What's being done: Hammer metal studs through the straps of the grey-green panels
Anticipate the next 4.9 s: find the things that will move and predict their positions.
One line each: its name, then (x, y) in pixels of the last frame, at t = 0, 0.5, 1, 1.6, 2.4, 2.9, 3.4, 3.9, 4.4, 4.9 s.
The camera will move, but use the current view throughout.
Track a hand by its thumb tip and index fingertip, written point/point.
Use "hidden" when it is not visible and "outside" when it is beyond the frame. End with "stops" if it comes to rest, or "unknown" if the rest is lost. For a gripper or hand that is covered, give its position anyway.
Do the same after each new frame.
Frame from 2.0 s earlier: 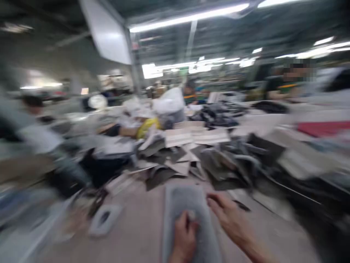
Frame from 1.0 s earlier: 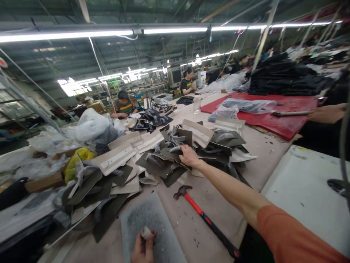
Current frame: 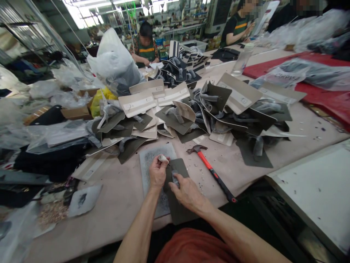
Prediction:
red and black claw hammer: (211, 169) (210, 167) (209, 172) (211, 141) (214, 175) (214, 175) (214, 175) (211, 172) (215, 179) (205, 164)
small metal stud punch: (163, 159) (167, 160) (172, 164) (173, 164) (173, 163) (147, 149) (165, 163) (165, 164) (172, 167) (170, 167)
grey-green panel with strap: (179, 191) (183, 191) (183, 191) (183, 191) (183, 191) (170, 189) (182, 191) stops
left hand: (167, 160)/(164, 156) (170, 161)/(169, 158) (175, 165)/(175, 161) (175, 167)/(176, 163) (175, 167)/(176, 160) (157, 150)/(150, 148) (171, 164)/(168, 161) (169, 164)/(168, 162) (175, 169)/(174, 165) (174, 169)/(174, 166)
right hand: (171, 183)/(173, 176) (209, 168)/(212, 163) (203, 167)/(203, 170) (210, 155)/(209, 159) (191, 183)/(182, 173) (184, 179)/(182, 177) (175, 184)/(179, 171) (207, 170)/(210, 165) (205, 172)/(206, 176) (204, 166)/(209, 171)

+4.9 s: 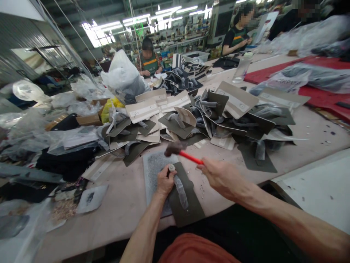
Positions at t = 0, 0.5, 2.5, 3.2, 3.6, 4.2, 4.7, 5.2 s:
red and black claw hammer: (197, 161) (198, 166) (216, 173) (216, 173) (216, 173) (216, 173) (215, 173) (207, 151)
small metal stud punch: (171, 168) (171, 167) hidden (155, 174) (154, 170) (167, 163) (169, 163) (173, 164)
grey-green panel with strap: (176, 124) (176, 124) (176, 124) (173, 150) (178, 192) (183, 193) stops
right hand: (199, 165)/(205, 170) (201, 171)/(204, 177) (142, 148)/(138, 150) (168, 141)/(169, 133) (176, 186)/(176, 173) (189, 179)/(188, 171) (215, 177)/(216, 175) (204, 160)/(205, 167)

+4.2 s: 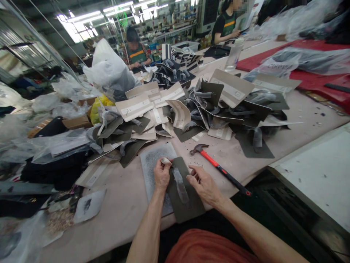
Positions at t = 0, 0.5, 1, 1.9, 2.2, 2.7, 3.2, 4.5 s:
red and black claw hammer: (219, 167) (215, 166) (207, 145) (208, 158) (217, 166) (217, 166) (217, 166) (214, 171)
small metal stud punch: (166, 161) (167, 161) (172, 162) (172, 163) (171, 162) (146, 152) (164, 160) (171, 159)
left hand: (170, 162)/(168, 160) (173, 162)/(168, 160) (175, 165)/(175, 162) (175, 166)/(175, 163) (175, 166)/(173, 157) (151, 150)/(148, 151) (168, 160)/(168, 158) (176, 160)/(172, 157)
right hand: (189, 175)/(188, 167) (216, 170)/(216, 168) (204, 155)/(205, 162) (208, 159)/(211, 166) (192, 176)/(185, 167) (182, 179)/(179, 176) (179, 177)/(179, 167) (211, 170)/(213, 170)

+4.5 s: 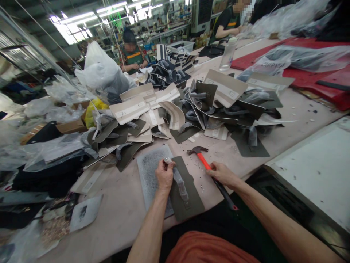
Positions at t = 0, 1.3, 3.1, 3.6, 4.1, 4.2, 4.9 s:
red and black claw hammer: (211, 172) (195, 162) (212, 168) stops
small metal stud punch: (168, 161) (173, 165) hidden hidden (155, 167) (156, 164) (158, 160)
grey-green panel with strap and beige back: (225, 88) (225, 88) (225, 88) (225, 84) (227, 77) (222, 83) (178, 187)
left hand: (173, 162)/(169, 159) (174, 165)/(175, 163) unknown
right hand: (207, 171)/(210, 171) (197, 163)/(202, 168) unknown

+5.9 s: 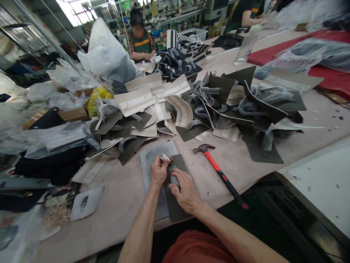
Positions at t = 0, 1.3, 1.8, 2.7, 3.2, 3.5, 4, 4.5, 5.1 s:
red and black claw hammer: (219, 171) (217, 175) (195, 163) (194, 164) (213, 164) (219, 173) (219, 173) (219, 173) (217, 169)
small metal stud punch: (165, 159) (170, 161) (170, 162) (169, 160) (170, 160) (167, 161) (148, 154) (167, 159) (170, 161)
grey-green panel with strap and beige back: (179, 188) (180, 191) (180, 191) (180, 191) (180, 191) (181, 192) (179, 183) (184, 192) (187, 193)
left hand: (168, 159)/(167, 156) (172, 166)/(174, 160) (172, 165)/(174, 162) (172, 164)/(173, 161) (172, 165)/(171, 155) (171, 160)/(170, 157) (155, 156)/(149, 152) (172, 159)/(170, 156) (173, 162)/(173, 160)
right hand: (171, 185)/(171, 176) (209, 171)/(211, 174) (193, 164)/(199, 167) (194, 165)/(197, 168) (209, 165)/(210, 162) (177, 187)/(170, 184) (177, 176)/(178, 166) (178, 186)/(178, 174) (215, 171)/(218, 165)

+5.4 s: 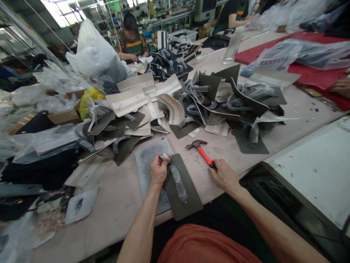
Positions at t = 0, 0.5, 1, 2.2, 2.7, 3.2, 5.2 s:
red and black claw hammer: (210, 163) (206, 168) (206, 164) hidden hidden (189, 164) hidden
small metal stud punch: (164, 157) (164, 157) (168, 160) (170, 163) (168, 164) (167, 164) (147, 166)
grey-green panel with strap and beige back: (182, 188) (182, 188) (182, 188) (182, 188) (182, 188) (182, 188) (175, 154)
left hand: (168, 158)/(167, 156) (170, 158)/(165, 156) (172, 162)/(171, 158) (173, 165)/(175, 163) unknown
right hand: (211, 168)/(212, 165) (200, 169)/(202, 169) (203, 159)/(202, 164) unknown

